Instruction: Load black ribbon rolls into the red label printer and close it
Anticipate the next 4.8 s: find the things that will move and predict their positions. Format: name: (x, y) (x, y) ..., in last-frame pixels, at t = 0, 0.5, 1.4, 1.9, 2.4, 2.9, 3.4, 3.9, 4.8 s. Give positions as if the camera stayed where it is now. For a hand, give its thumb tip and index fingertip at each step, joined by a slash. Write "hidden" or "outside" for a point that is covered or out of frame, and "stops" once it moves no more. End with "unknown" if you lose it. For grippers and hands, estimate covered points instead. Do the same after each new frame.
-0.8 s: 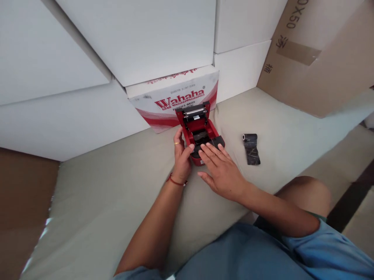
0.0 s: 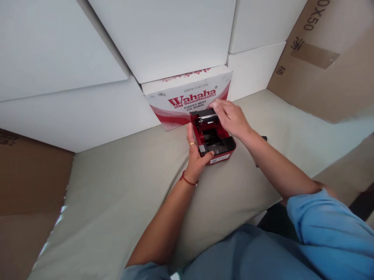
black ribbon roll with longer tail: (212, 142) (213, 150) (213, 150) (210, 140) (211, 137) (253, 157) (244, 167) stops
black ribbon roll with shorter tail: (264, 140) (264, 140) (264, 140) (264, 140) (264, 140) (264, 140) (261, 149) (278, 160) (212, 141)
left hand: (216, 152)/(191, 122) (210, 150)/(192, 123) (202, 149)/(183, 125) (203, 148)/(190, 126) (203, 147)/(193, 127) (203, 147)/(194, 127) (203, 148)/(194, 127) (202, 147)/(194, 127) (203, 145)/(195, 126)
right hand: (213, 102)/(204, 107) (220, 144)/(213, 135) (222, 157)/(215, 154) (214, 130)/(214, 135) (213, 135)/(210, 129) (251, 151)/(252, 145) (262, 138)/(258, 136) (263, 147)/(259, 139) (212, 133)/(206, 128)

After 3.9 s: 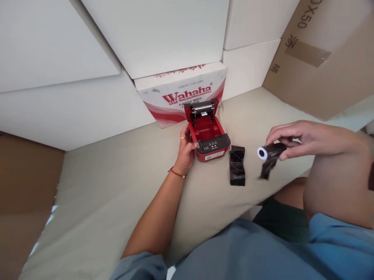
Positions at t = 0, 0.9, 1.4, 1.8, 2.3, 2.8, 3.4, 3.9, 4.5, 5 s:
black ribbon roll with shorter tail: (271, 156) (207, 138) (207, 139) (209, 136) (210, 142) (211, 144) (211, 144) (211, 144) (207, 138) (207, 137)
left hand: (198, 144)/(190, 124) (198, 142)/(190, 123) (197, 142)/(187, 127) (212, 153)/(221, 148) (211, 154)/(219, 149) (201, 149)/(199, 133) (194, 142)/(177, 120) (195, 143)/(177, 123) (198, 143)/(186, 124) (198, 143)/(189, 124)
right hand: (257, 144)/(254, 136) (207, 130)/(202, 125) (218, 161)/(208, 149) (226, 107)/(218, 103) (218, 120)/(211, 127) (217, 144)/(211, 132) (220, 146)/(212, 137) (217, 153)/(210, 154) (205, 130)/(206, 133) (212, 127)/(209, 128)

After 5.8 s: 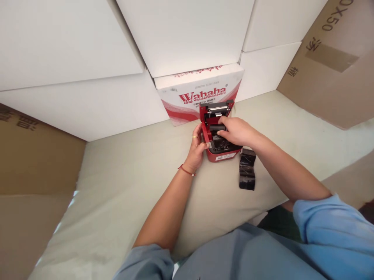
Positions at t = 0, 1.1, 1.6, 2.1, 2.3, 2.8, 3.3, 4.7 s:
black ribbon roll with longer tail: (247, 167) (244, 169) (228, 143) (220, 139) (219, 138) (219, 140) (222, 139) (222, 142)
black ribbon roll with shorter tail: (219, 135) (275, 146) stops
left hand: (210, 143)/(202, 123) (209, 143)/(202, 123) (210, 142)/(203, 123) (211, 142)/(204, 122) (210, 142)/(204, 122) (215, 144)/(203, 121) (224, 150)/(207, 119) (225, 150)/(198, 117)
right hand: (220, 131)/(218, 126) (247, 158)/(244, 154) (229, 130)/(222, 126) (218, 128)/(216, 129) (220, 130)/(215, 128) (227, 158)/(218, 146) (237, 99)/(228, 95) (236, 115)/(225, 121)

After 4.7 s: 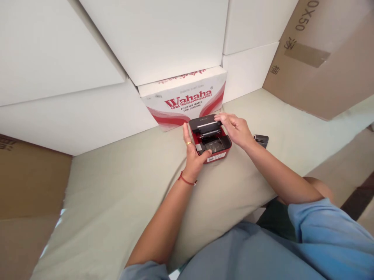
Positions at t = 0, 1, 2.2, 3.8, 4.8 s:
black ribbon roll with longer tail: (212, 144) (210, 148) (208, 139) (240, 175) (240, 175)
black ribbon roll with shorter tail: (261, 142) (261, 142) (261, 142) (259, 145) (205, 143)
left hand: (214, 151)/(186, 122) (199, 146)/(185, 122) (200, 146)/(191, 127) stops
right hand: (221, 117)/(213, 123) (217, 155)/(211, 148) (198, 130)/(205, 132) (263, 148)/(257, 140) (217, 152)/(208, 145)

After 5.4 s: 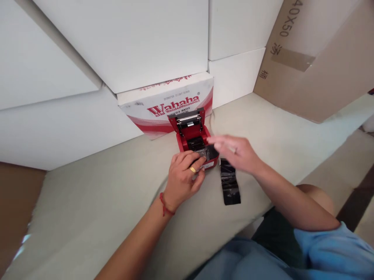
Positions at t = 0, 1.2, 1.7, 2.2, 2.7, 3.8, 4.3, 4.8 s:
black ribbon roll with longer tail: (230, 180) (230, 180) (230, 180) (230, 180) (230, 180) (222, 182) (231, 170) (190, 146)
black ribbon roll with shorter tail: (196, 146) (194, 155) (194, 155) (194, 155) (192, 149) (213, 163) stops
left hand: (201, 167)/(209, 159) (179, 157)/(182, 145) (184, 158)/(164, 133) (185, 159)/(170, 136) (187, 159)/(173, 136) (186, 158)/(177, 136) stops
right hand: (213, 144)/(204, 141) (195, 158)/(192, 140) (204, 172)/(194, 164) (199, 145)/(194, 146) (197, 143)/(195, 139) (229, 168)/(227, 163) (239, 162)/(236, 155) (199, 140)/(197, 139)

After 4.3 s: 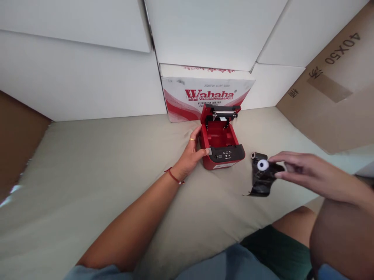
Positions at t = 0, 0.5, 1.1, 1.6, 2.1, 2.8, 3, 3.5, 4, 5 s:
black ribbon roll with longer tail: (264, 175) (217, 139) (215, 146) (222, 143) (224, 140) (230, 148) (230, 148) (230, 148) (219, 144) (240, 188)
left hand: (209, 150)/(202, 125) (209, 150)/(200, 124) (209, 148)/(201, 125) (220, 162)/(230, 157) (221, 162)/(230, 160) (204, 148)/(210, 135) (206, 147)/(203, 128) (208, 149)/(192, 123) (209, 149)/(198, 125) (208, 150)/(201, 126)
right hand: (267, 169)/(259, 162) (222, 137)/(217, 134) (226, 159)/(219, 146) (230, 170)/(222, 157) unknown

